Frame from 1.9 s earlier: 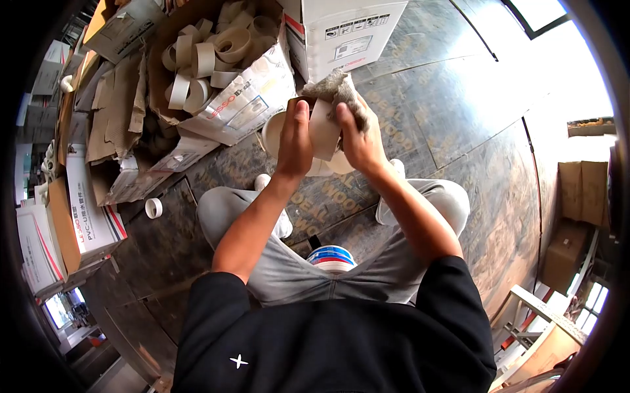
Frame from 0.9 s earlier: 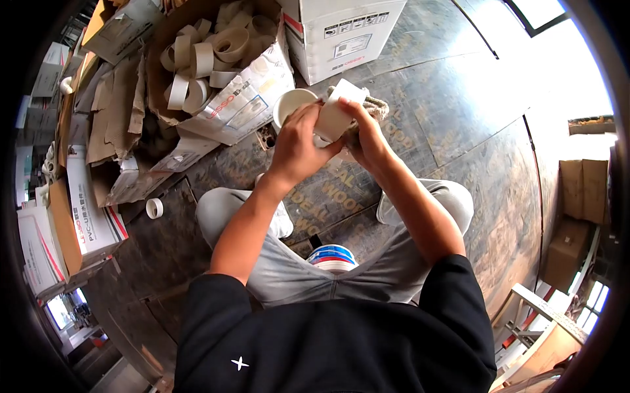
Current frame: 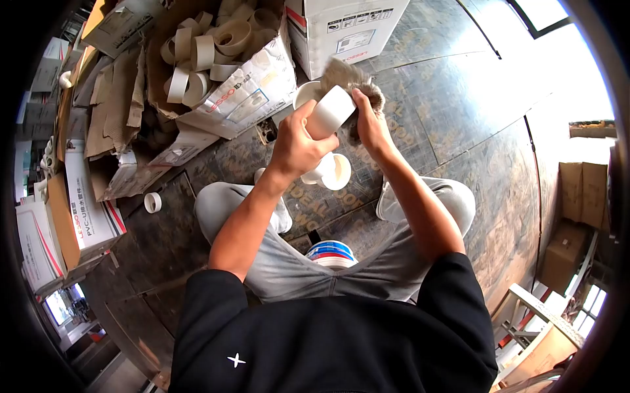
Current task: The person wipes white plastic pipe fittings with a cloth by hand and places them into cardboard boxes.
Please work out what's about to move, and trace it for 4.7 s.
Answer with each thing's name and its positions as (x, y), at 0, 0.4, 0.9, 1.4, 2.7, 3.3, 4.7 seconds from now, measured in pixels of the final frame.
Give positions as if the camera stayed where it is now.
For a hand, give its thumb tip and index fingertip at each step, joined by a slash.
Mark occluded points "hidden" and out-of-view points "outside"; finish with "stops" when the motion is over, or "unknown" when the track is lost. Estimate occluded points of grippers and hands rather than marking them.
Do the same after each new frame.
grey wiping cloth: (352, 84) (336, 101) (381, 111) (334, 91) (375, 99) (393, 90) (364, 101)
left hand: (332, 134)/(328, 116) (339, 136)/(330, 111) (340, 132)/(328, 100) (339, 127)/(330, 108) (308, 109)/(306, 101) (313, 132)/(296, 82) (340, 138)/(341, 112)
right hand: (353, 95)/(344, 102) (322, 127)/(338, 91) (368, 88)/(341, 94) (325, 133)/(322, 107) (353, 102)/(344, 107) (385, 90)/(357, 88) (341, 108)/(333, 104)

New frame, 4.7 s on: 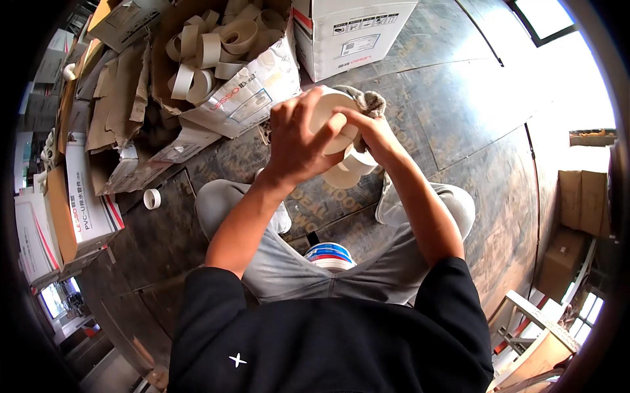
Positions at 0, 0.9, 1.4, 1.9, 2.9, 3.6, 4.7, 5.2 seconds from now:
grey wiping cloth: (368, 103) (376, 104) (373, 99) (358, 107) (337, 103) (340, 100) (344, 102) (342, 106)
strung bunch of white plastic pipe fittings: (337, 136) (342, 133) (334, 146) (333, 136) (321, 142) (330, 149) (332, 146) (324, 142)
left hand: (344, 139)/(346, 113) (310, 90)/(333, 95) (329, 111)/(325, 105) (312, 113)/(312, 108) (312, 116)/(320, 109) (310, 103)/(327, 101) (315, 106)/(323, 111) (308, 100)/(319, 106)
right hand: (345, 109)/(337, 106) (368, 106)/(352, 98) (360, 99)/(353, 94) (325, 146)/(345, 88) (338, 132)/(335, 113) (349, 121)/(361, 84) (342, 111)/(351, 87) (324, 142)/(341, 89)

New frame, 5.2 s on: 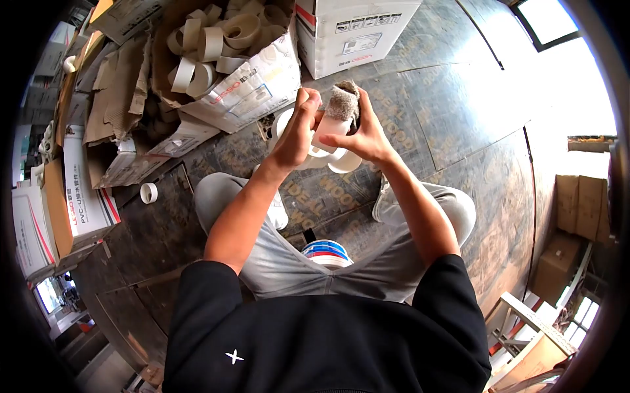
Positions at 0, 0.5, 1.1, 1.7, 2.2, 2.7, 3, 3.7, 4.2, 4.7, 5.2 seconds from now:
grey wiping cloth: (344, 102) (360, 130) (365, 88) (359, 88) (402, 114) (378, 159) (367, 153) (374, 146) (400, 137) (426, 140) (388, 136)
strung bunch of white plastic pipe fittings: (325, 138) (336, 132) (335, 121) (330, 114) (347, 141) (335, 122) (339, 127) (334, 120) (356, 129) (358, 142) (341, 128)
left hand: (311, 95)/(321, 102) (346, 141)/(331, 92) (359, 134)/(331, 88) (365, 150)/(336, 100) (348, 119)/(317, 93) (329, 110)/(318, 105) (349, 115)/(323, 107) (365, 142)/(338, 132) (337, 119)/(320, 109) (330, 127)/(322, 108) (310, 111)/(297, 89)
right hand: (325, 137)/(343, 86) (364, 97)/(333, 101) (375, 95)/(344, 93) (362, 101)/(357, 97) (421, 85)/(402, 96) (362, 104)/(358, 112) (364, 100)/(357, 108) (360, 111)/(364, 102) (379, 122)/(379, 103) (403, 154)/(397, 122) (370, 136)/(370, 103)

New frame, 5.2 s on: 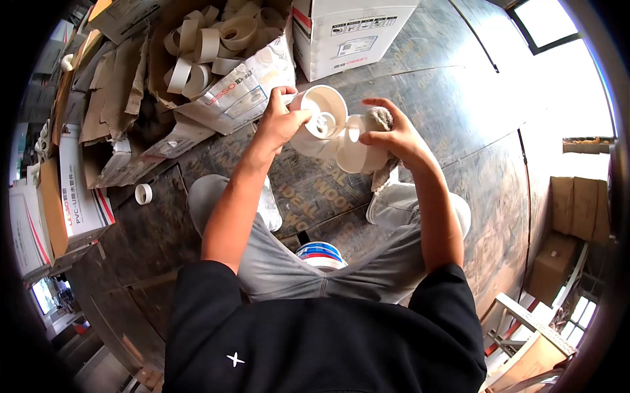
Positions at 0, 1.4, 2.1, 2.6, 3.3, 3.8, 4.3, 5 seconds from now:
grey wiping cloth: (381, 138) (372, 141) (371, 144) (369, 146) (362, 99) (355, 102) (365, 88) (372, 95)
strung bunch of white plastic pipe fittings: (335, 130) (337, 112) (318, 114) (320, 106) (327, 114) (330, 108) (334, 125) (334, 127)
left hand: (304, 113)/(292, 91) (338, 120)/(318, 98) (350, 143)/(329, 87) (353, 140)/(310, 74) (358, 156)/(326, 88) (361, 151)/(325, 85) (318, 112)/(326, 88) (330, 126)/(327, 97)
right hand: (364, 138)/(364, 105) (379, 101)/(371, 104) (376, 105)/(362, 103) (371, 107)/(356, 108) (369, 113)/(361, 86) (367, 121)/(364, 104) (374, 96)/(361, 84) (345, 109)/(362, 88)

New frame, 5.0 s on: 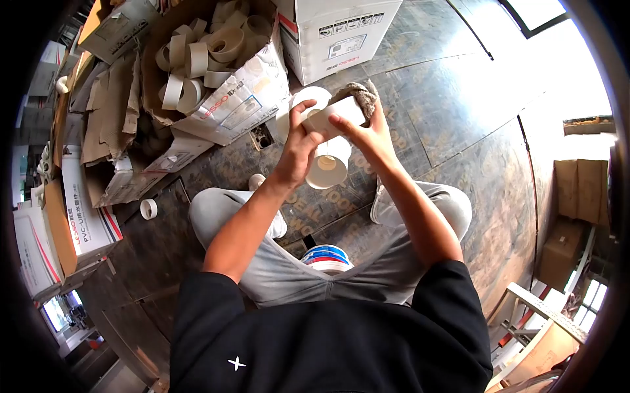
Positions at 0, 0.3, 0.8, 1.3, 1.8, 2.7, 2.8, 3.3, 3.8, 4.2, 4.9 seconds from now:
grey wiping cloth: (360, 97) (365, 102) (362, 130) (330, 105) (348, 108) (341, 109) (344, 110) (352, 107) (358, 117) (338, 105) (362, 88)
strung bunch of white plastic pipe fittings: (325, 133) (328, 128) (337, 134) (319, 147) (316, 142) (318, 148) (321, 149) (327, 142) (325, 156) (329, 151) (339, 138)
left hand: (320, 133)/(316, 103) (335, 145)/(320, 109) (343, 141)/(328, 118) (333, 138)/(321, 124) (342, 157)/(328, 125) (341, 160)/(331, 115) (343, 164)/(331, 112) (336, 144)/(324, 120) (342, 142)/(326, 120) (308, 123)/(312, 114) (320, 144)/(296, 89)
right hand: (334, 114)/(350, 90) (346, 111)/(350, 97) (377, 96)/(350, 99) (329, 146)/(331, 119) (337, 113)/(326, 111) (329, 126)/(327, 110) (341, 117)/(323, 114) (337, 122)/(342, 111) (335, 124)/(346, 118) (354, 115)/(334, 116) (396, 104)/(362, 96)

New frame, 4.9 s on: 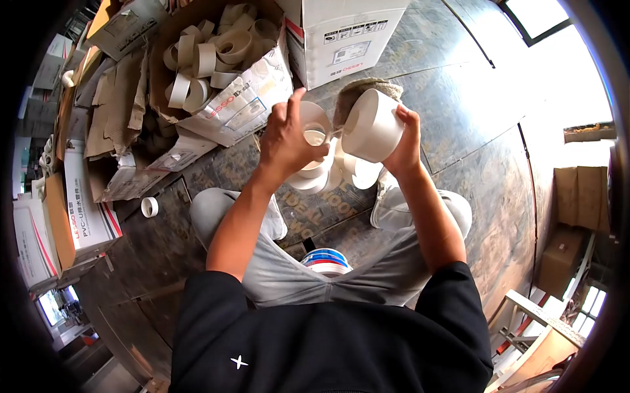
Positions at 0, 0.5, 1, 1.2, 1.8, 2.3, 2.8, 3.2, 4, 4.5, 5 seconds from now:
grey wiping cloth: (366, 91) (386, 109) (354, 111) (364, 124) (350, 129) (355, 136) (368, 102) (323, 113) (297, 119) (305, 123) (303, 113)
strung bunch of white plastic pipe fittings: (343, 140) (320, 128) (322, 146) (330, 145) (319, 139) (323, 146) (322, 140) (313, 135) (317, 130) (301, 128) (307, 141)
left hand: (324, 146)/(302, 91) (314, 129)/(305, 82) (336, 144)/(336, 103) (333, 139)/(307, 80) (303, 105)/(314, 108) (305, 110)/(313, 120) (281, 110)/(299, 105) (281, 114)/(300, 107) (278, 115)/(299, 109) (272, 109)/(291, 104) (290, 109)/(318, 114)
right hand: (398, 108)/(365, 99) (376, 102)/(374, 101) (329, 128)/(336, 111) (342, 117)/(343, 112) (348, 106)/(336, 117) (351, 116)/(345, 122) (367, 104)/(372, 93) (328, 114)/(331, 94) (317, 136)/(304, 113) (323, 139)/(313, 120) (318, 145)/(307, 135)

